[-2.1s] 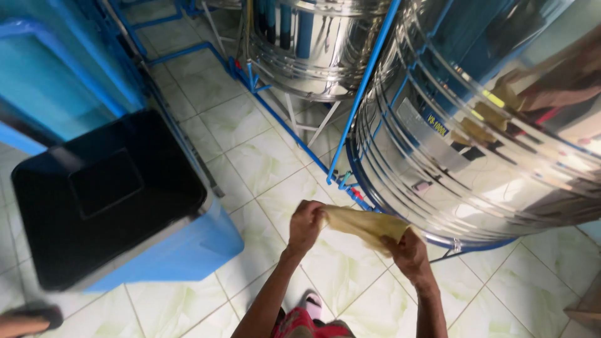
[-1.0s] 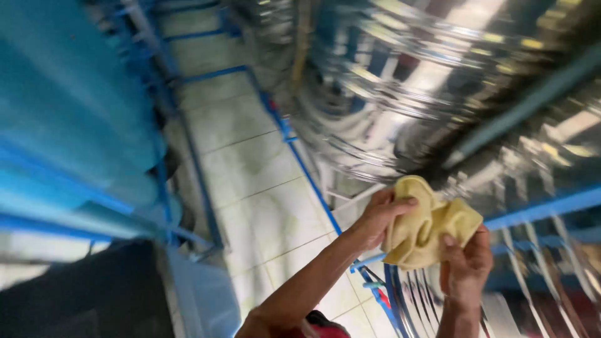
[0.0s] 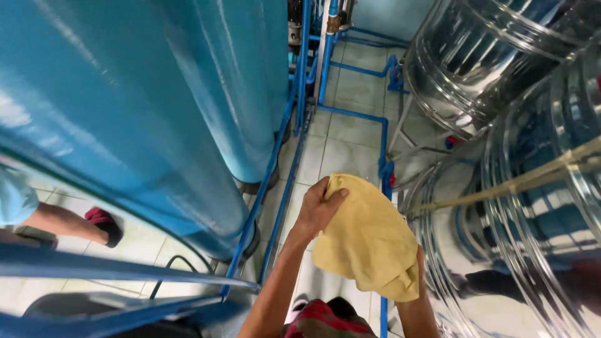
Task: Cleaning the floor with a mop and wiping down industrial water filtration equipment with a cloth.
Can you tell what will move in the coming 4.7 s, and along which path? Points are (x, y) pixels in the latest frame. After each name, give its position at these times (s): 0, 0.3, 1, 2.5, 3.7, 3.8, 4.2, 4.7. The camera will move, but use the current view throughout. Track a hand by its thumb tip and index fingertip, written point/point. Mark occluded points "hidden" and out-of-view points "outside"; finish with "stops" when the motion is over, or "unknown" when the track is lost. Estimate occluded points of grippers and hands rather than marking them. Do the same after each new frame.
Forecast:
yellow cloth: (368, 238) (391, 177) (391, 55) hidden outside outside outside outside
left hand: (347, 191)/(346, 189) (353, 153)/(344, 144) (370, 77)/(368, 67) unknown

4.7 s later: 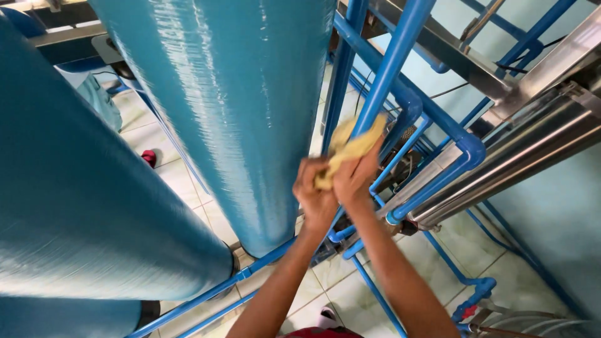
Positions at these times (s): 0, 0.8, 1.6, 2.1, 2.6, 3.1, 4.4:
yellow cloth: (352, 150) (419, 88) (427, 12) (409, 68) (333, 207) (415, 103) (365, 181)
left hand: (332, 168)/(327, 164) (371, 145)/(351, 89) (413, 30)/outside (379, 111)/(378, 82) (324, 221)/(323, 208) (411, 155)/(399, 123) (360, 204)/(355, 188)
right hand: (352, 148)/(374, 122) (428, 98)/(468, 70) outside (394, 87)/(417, 58) (338, 206)/(343, 195) (419, 112)/(422, 88) (367, 183)/(376, 166)

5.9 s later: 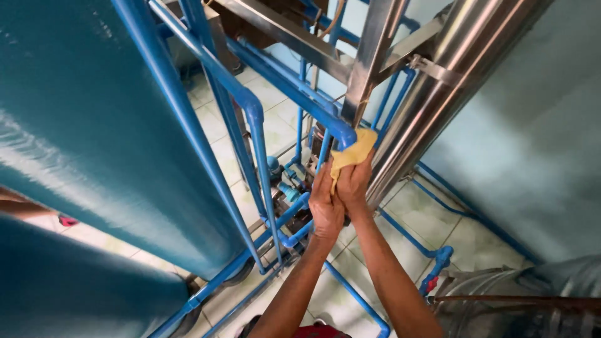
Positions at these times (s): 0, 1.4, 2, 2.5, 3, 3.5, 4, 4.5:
yellow cloth: (352, 153) (336, 191) (322, 232) (330, 197) (332, 198) (333, 193) (331, 108) (276, 70)
left hand: (332, 184)/(329, 163) (316, 198)/(319, 190) (313, 234)/(311, 237) (322, 192)/(320, 187) (324, 195)/(321, 192) (325, 196)/(324, 191) (321, 151)/(312, 130) (296, 123)/(297, 116)
right hand: (350, 155)/(357, 139) (331, 191)/(336, 187) (333, 229)/(330, 227) (334, 197)/(335, 193) (336, 202)/(339, 200) (338, 196)/(339, 193) (334, 120)/(337, 98) (256, 80)/(247, 50)

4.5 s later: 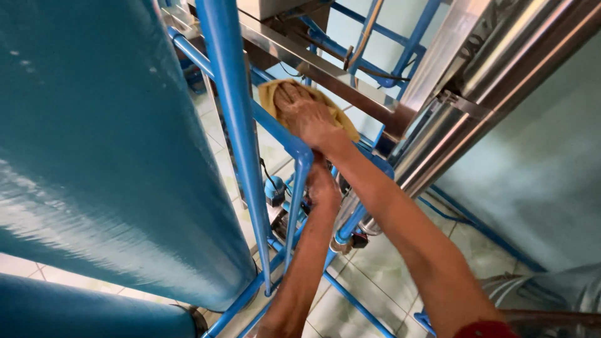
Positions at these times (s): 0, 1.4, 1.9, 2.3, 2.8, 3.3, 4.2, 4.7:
yellow cloth: (305, 103) (302, 117) (302, 139) (272, 163) (262, 167) (268, 144) (292, 232) (345, 191)
left hand: (321, 153)/(320, 145) (339, 167)/(338, 167) (361, 215)/(321, 187) (339, 203)/(288, 168) (315, 211)/(289, 190) (309, 195)/(289, 177) (298, 227)/(287, 211) (320, 289)/(304, 244)
right hand: (284, 114)/(276, 85) (305, 140)/(300, 122) (315, 132)/(297, 93) (226, 125)/(209, 77) (278, 160)/(270, 150) (234, 116)/(224, 85) (296, 210)/(292, 206) (351, 203)/(362, 173)

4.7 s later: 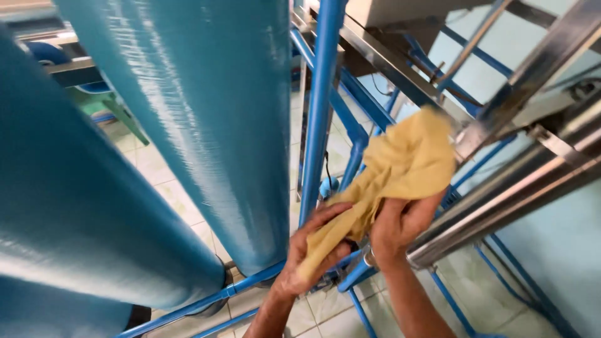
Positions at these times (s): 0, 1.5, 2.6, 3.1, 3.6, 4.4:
yellow cloth: (394, 171) (321, 272) hidden (501, 117) (557, 66) (470, 213)
left hand: (345, 246)/(343, 206) (310, 285)/(308, 267) outside/(586, 6) (473, 162)/(491, 132) (527, 121)/(550, 64) (441, 258)/(439, 219)
right hand: (397, 183)/(416, 162) (329, 270)/(329, 261) outside (496, 139)/(500, 119) (557, 82)/(569, 62) (469, 223)/(482, 212)

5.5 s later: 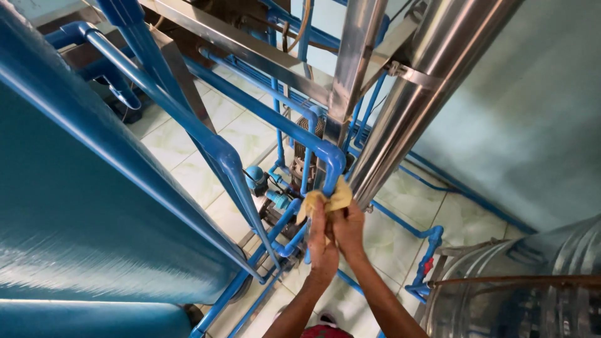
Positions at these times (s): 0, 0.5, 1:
yellow cloth: (326, 200) (321, 223) (364, 126)
left hand: (328, 230)/(317, 202) (331, 251)/(315, 226) (419, 199)/(382, 160)
right hand: (333, 204)/(330, 200) (321, 221)/(321, 211) (351, 158)/(348, 152)

